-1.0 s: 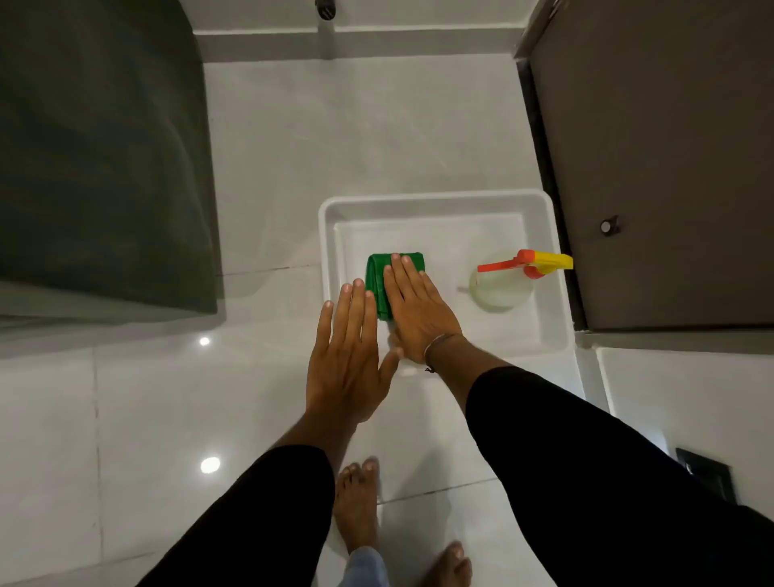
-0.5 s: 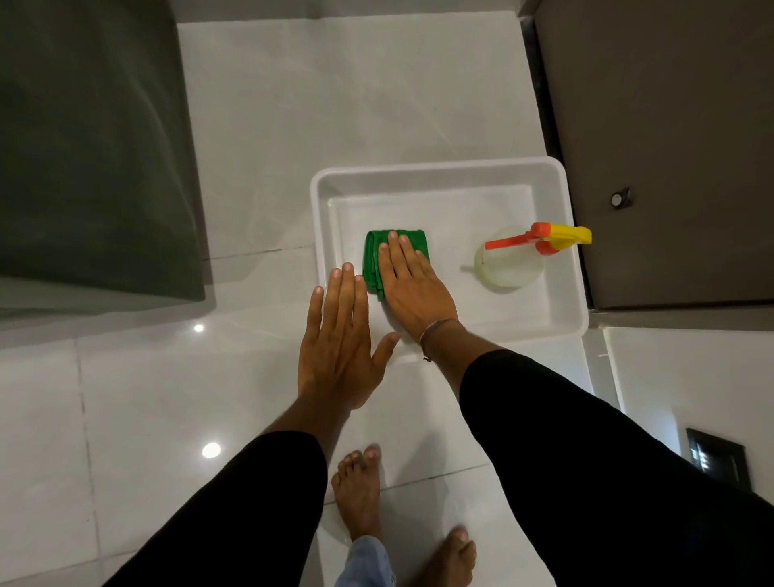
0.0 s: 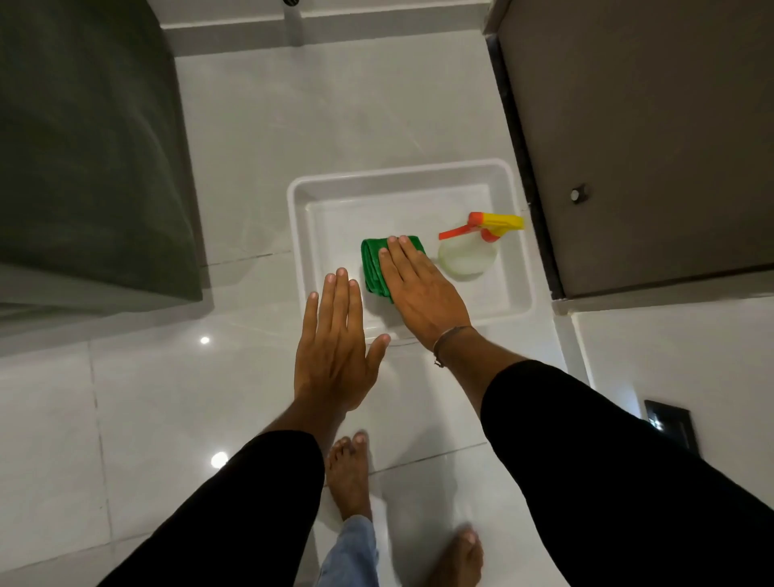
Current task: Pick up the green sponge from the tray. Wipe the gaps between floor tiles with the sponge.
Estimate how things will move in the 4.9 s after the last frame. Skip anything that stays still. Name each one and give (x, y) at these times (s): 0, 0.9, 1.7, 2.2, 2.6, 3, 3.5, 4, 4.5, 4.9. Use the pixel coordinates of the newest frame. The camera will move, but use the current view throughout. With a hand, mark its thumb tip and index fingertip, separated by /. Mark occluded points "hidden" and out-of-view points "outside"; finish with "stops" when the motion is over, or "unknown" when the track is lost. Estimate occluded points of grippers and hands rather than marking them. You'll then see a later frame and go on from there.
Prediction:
green sponge cloth: (392, 264) (552, 477) (542, 412) (553, 372) (570, 425) (565, 405) (584, 480) (553, 368) (574, 434) (560, 385)
left hand: (385, 328)/(347, 282) (515, 472)/(482, 423) (496, 409)/(482, 380) stops
right hand: (408, 282)/(392, 239) (554, 508)/(551, 465) (529, 434)/(540, 400) (541, 375)/(545, 353) (560, 432)/(564, 408) (553, 409)/(555, 385) (568, 486)/(578, 465) (545, 371)/(550, 347) (557, 431)/(562, 406) (551, 397)/(557, 374)

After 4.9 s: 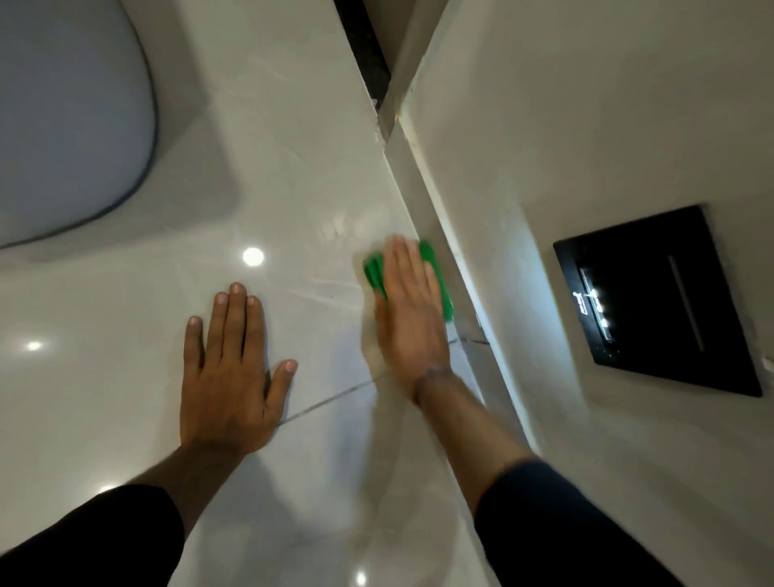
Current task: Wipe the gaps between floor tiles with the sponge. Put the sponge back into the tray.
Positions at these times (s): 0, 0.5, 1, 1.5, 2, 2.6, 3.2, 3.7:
green sponge cloth: (409, 281) (393, 246) (453, 392) (453, 393) (457, 403) (6, 257) hidden hidden
right hand: (399, 311)/(402, 259) (382, 260)/(384, 209) (420, 388)/(427, 340) (424, 407)/(440, 359) (459, 424)/(449, 371) (4, 401)/outside unknown

